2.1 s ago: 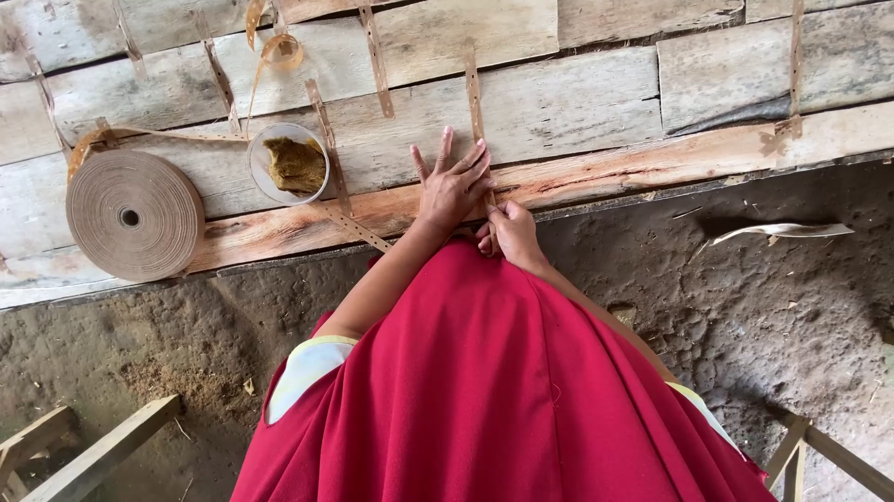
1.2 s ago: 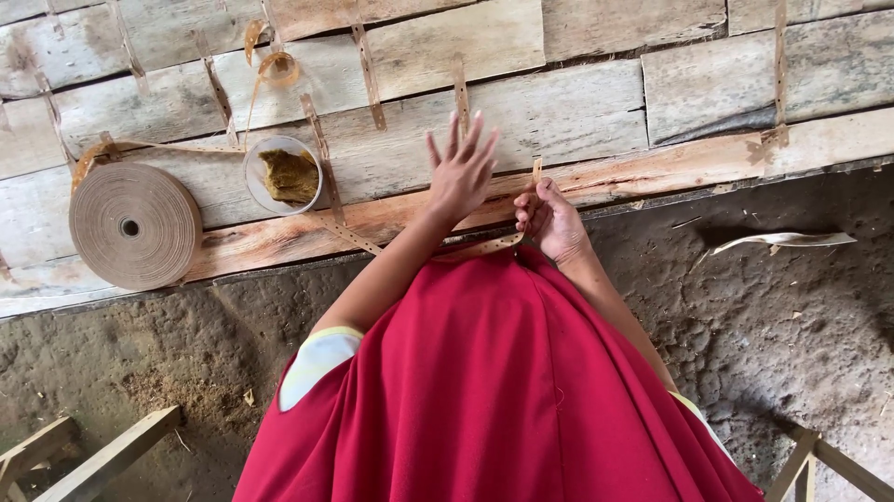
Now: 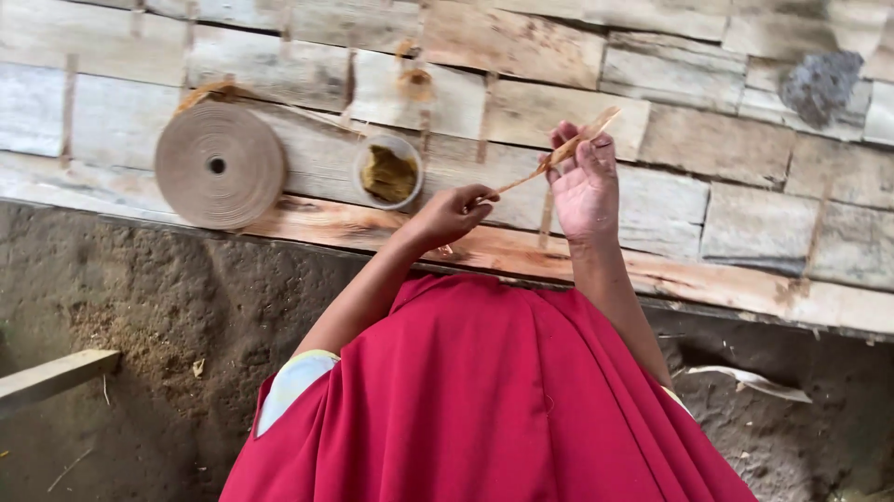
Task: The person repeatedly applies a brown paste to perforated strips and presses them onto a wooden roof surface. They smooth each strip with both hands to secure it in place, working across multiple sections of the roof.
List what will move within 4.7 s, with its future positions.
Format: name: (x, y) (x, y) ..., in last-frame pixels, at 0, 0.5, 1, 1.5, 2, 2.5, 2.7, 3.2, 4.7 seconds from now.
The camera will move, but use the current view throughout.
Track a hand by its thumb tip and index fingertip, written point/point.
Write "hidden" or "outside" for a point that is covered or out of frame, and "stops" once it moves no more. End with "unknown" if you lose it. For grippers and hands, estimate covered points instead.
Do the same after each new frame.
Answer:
long perforated brown tape strip: (520, 181) (422, 140) (392, 150) (281, 103) (506, 131) (649, 111) (666, 59) (589, 78) (577, 37)
left hand: (489, 208)/(496, 196) (335, 182)/(343, 204) (347, 174)/(348, 200) (135, 74)/(185, 137) (493, 148)/(498, 172) (601, 183)/(603, 196) (590, 149)/(581, 98) outside outside
right hand: (583, 140)/(584, 130) (511, 110)/(520, 95) (347, 210)/(360, 168) (359, 221)/(364, 169) (547, 57)/(502, 63) outside outside outside outside

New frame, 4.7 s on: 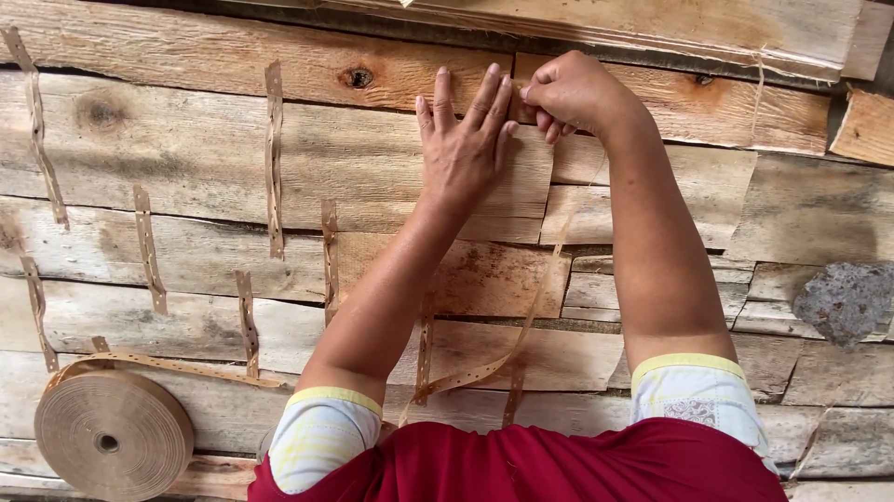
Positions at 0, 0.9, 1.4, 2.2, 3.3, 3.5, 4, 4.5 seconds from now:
long perforated brown tape strip: (531, 318) (533, 299) (543, 288) (525, 279) (472, 257) (469, 263) stops
left hand: (516, 127)/(507, 76) (541, 123)/(524, 78) (520, 136)/(522, 77) (536, 106)/(523, 68) (476, 100)/(475, 97) (477, 101)/(470, 108) (474, 106)/(469, 114) (455, 118)/(465, 123)
right hand: (527, 95)/(531, 114) (537, 91)/(542, 98) (548, 81)/(546, 98) (573, 75)/(562, 57) (521, 59)/(530, 51) (513, 69)/(525, 62) (519, 70)/(547, 65) (505, 74)/(532, 58)

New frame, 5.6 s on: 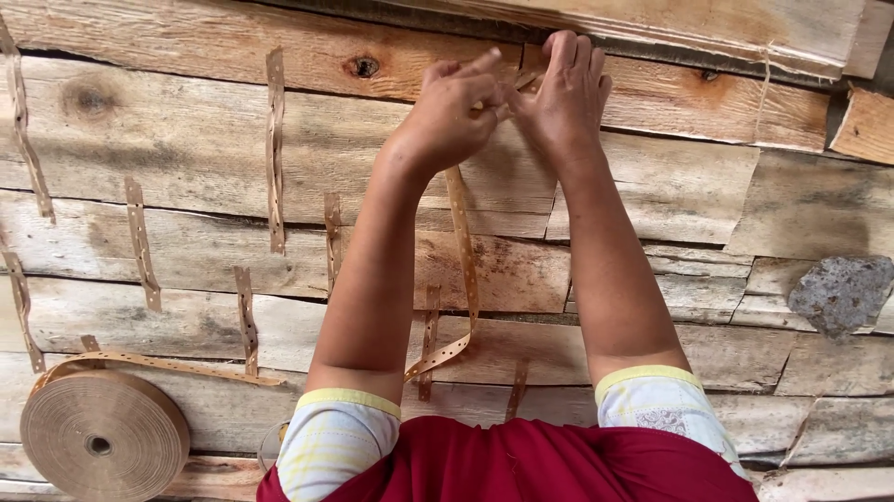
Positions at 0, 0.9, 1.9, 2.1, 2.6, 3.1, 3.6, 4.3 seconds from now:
long perforated brown tape strip: (465, 251) (468, 260) (518, 286) (536, 347) outside outside outside (322, 430)
left hand: (504, 116)/(505, 129) (495, 129)/(496, 134) (494, 153)/(536, 154) (532, 304)/(562, 265) outside outside outside (282, 473)/(291, 482)
right hand: (489, 80)/(544, 53) (549, 54)/(560, 51) (566, 169)/(534, 151) (548, 313)/(549, 269) outside outside outside (312, 482)/(285, 454)

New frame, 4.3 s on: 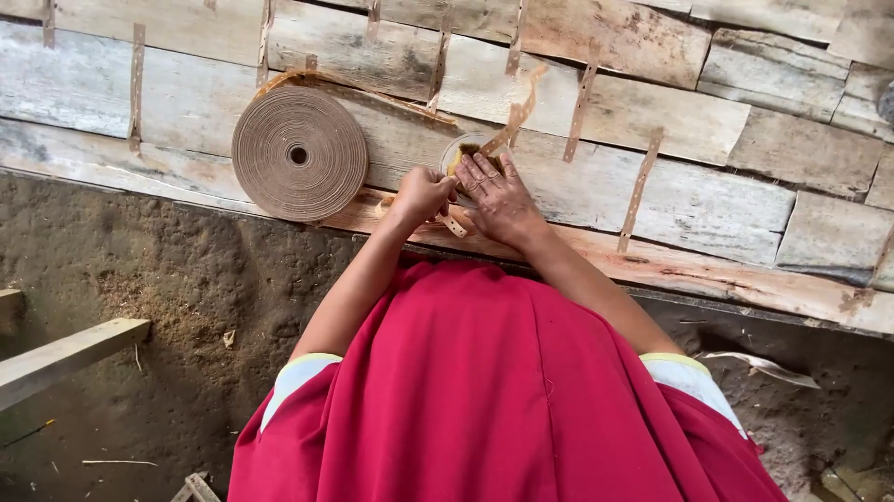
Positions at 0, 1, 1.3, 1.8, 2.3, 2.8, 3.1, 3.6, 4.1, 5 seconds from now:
long perforated brown tape strip: (496, 142) (819, 7) (751, 1) outside outside outside outside outside outside outside
left hand: (452, 185)/(456, 199) (751, 65)/(787, 6) outside/(701, 29) outside outside outside outside outside outside outside
right hand: (466, 214)/(458, 167) outside outside outside outside outside outside outside outside outside

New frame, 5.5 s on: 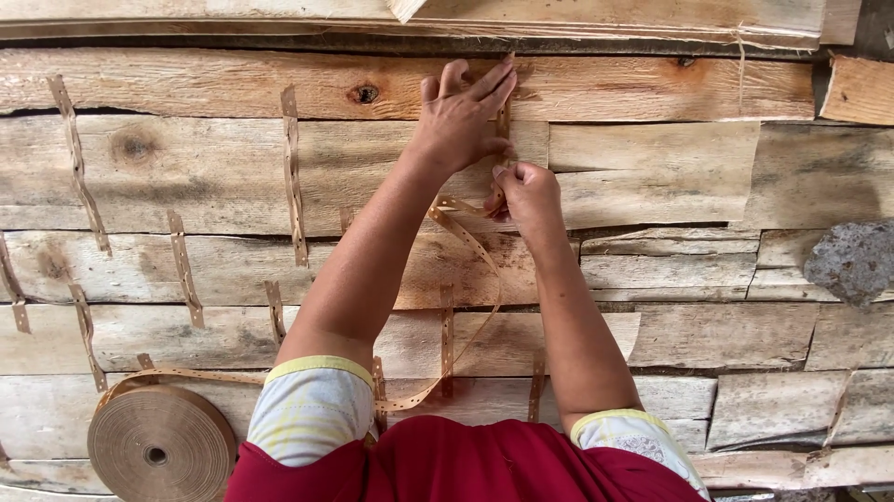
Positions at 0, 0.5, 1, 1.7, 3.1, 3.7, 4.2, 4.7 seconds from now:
long perforated brown tape strip: (458, 226) (486, 223) (532, 275) (532, 274) (548, 278) (558, 438) outside (331, 461)
left hand: (512, 151)/(514, 72) (505, 138)/(514, 66) (515, 155)/(497, 54) (516, 156)/(506, 55) (502, 113)/(511, 67) (531, 377)/(597, 301) outside (302, 501)/outside
right hand: (494, 169)/(492, 186) (548, 113)/(546, 123) (499, 75)/(568, 50) (497, 110)/(545, 79) (530, 145)/(558, 134) (631, 472)/(648, 362) outside/(492, 500) (526, 349)/(550, 328)

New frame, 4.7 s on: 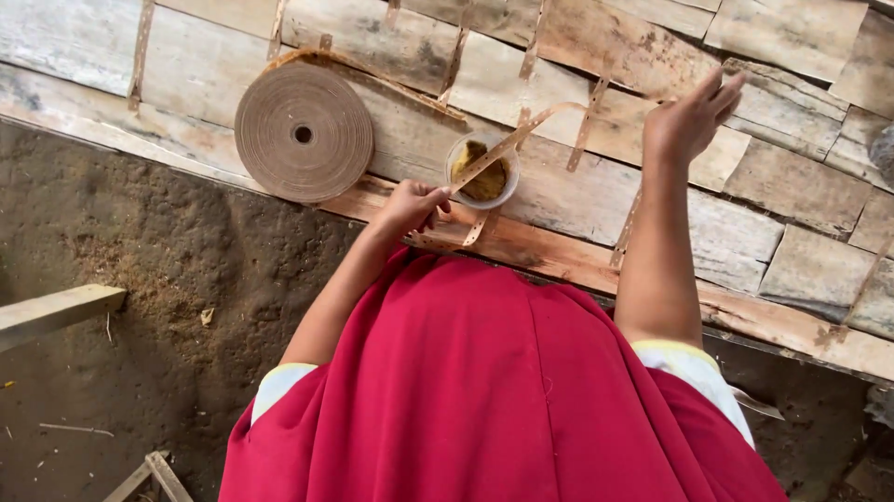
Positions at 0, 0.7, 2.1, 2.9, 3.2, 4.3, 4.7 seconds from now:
long perforated brown tape strip: (496, 151) (481, 153) (851, 128) (721, 183) (730, 177) (737, 61) (729, 62)
pale rectangular wood veneer sheet: (782, 31) (782, 31) (782, 31) (757, 41) (762, 42) outside outside
left hand: (450, 189)/(448, 214) (465, 150)/(467, 182) (737, 43)/(745, 12) (731, 3)/outside (727, 4)/outside outside (691, 6)/outside
right hand: (678, 109)/(724, 67) (463, 215)/(464, 167) outside (827, 50)/(861, 50) (834, 48)/(870, 47) outside outside

